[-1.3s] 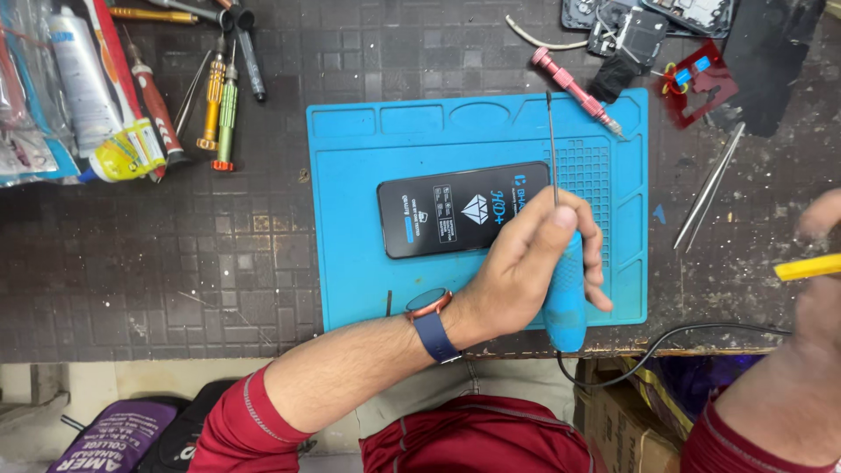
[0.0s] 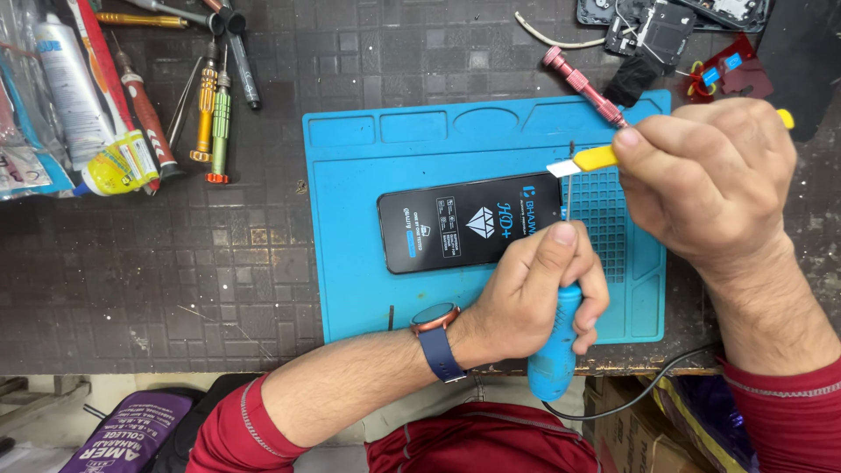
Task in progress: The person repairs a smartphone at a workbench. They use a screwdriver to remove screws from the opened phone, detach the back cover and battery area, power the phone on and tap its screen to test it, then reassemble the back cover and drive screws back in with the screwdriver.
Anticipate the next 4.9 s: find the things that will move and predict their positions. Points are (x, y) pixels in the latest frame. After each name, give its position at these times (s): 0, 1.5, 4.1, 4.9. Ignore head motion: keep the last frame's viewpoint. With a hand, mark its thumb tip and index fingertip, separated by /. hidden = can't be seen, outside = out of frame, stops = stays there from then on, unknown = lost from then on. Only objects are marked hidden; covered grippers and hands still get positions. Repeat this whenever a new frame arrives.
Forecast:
blue rotary glue remover tool: (557, 328) (542, 342) (588, 357) (691, 335)
yellow utility knife: (664, 145) (776, 60) (807, 89) (807, 89)
left hand: (565, 228)/(568, 283) (564, 253)/(554, 305) (615, 317)/(599, 298) (536, 325)/(539, 217)
right hand: (628, 140)/(626, 139) (701, 140)/(698, 119) unknown

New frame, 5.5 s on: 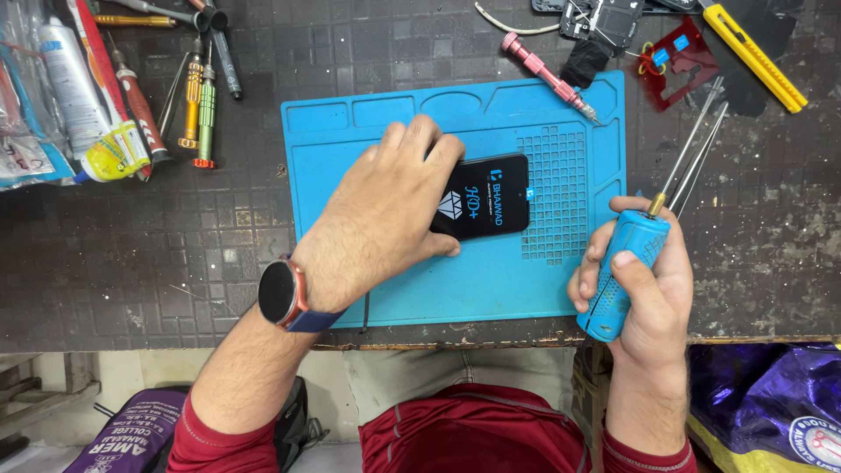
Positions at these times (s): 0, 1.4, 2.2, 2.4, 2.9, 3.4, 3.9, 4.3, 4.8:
blue rotary glue remover tool: (624, 269) (574, 230) (555, 246) (553, 242) (548, 242) (541, 243) (541, 244) (543, 244) (552, 223)
black smartphone: (444, 201) (420, 154) (409, 163) (410, 163) (407, 165) (401, 167) (399, 170) (400, 174) (394, 172)
left hand: (450, 250)/(449, 158) (440, 182)/(451, 155) (424, 189)/(435, 162) (425, 190)/(435, 163) (423, 186)/(434, 162) (418, 191)/(429, 165) (416, 194)/(427, 168) (415, 198)/(428, 173) (408, 198)/(428, 166)
right hand: (621, 251)/(623, 203) (546, 232)/(559, 170) (533, 247)/(535, 197) (531, 245)/(536, 194) (529, 241)/(533, 195) (522, 241)/(529, 198) (526, 242)/(532, 200) (526, 241)/(534, 198) (540, 218)/(543, 180)

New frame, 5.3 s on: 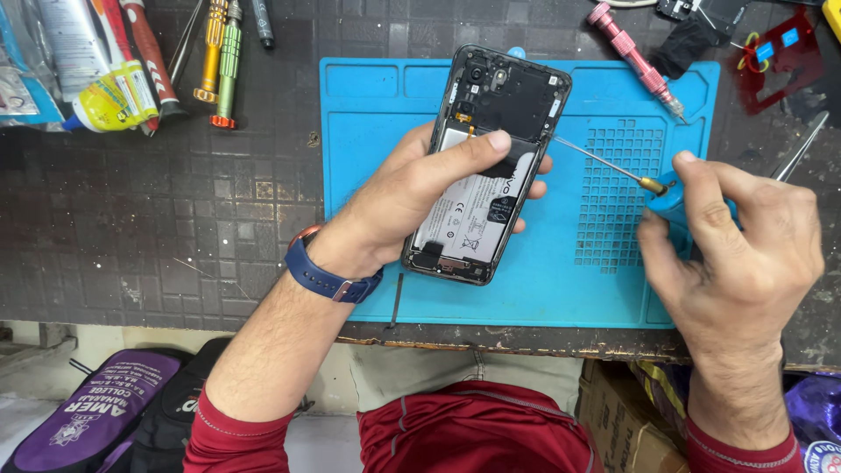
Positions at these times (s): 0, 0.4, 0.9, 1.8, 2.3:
blue rotary glue remover tool: (690, 204) (701, 196) (702, 188) (708, 193) (709, 195)
black smartphone: (486, 166) (484, 191) (483, 195) (483, 213) (481, 231)
left hand: (503, 143)/(538, 140) (504, 172)/(528, 162) (506, 176)/(528, 168) (512, 203)/(533, 201) (516, 227)/(535, 224)
right hand: (665, 210)/(682, 169) (686, 210)/(696, 173) (690, 216)/(694, 173) (705, 220)/(701, 179) (708, 215)/(700, 180)

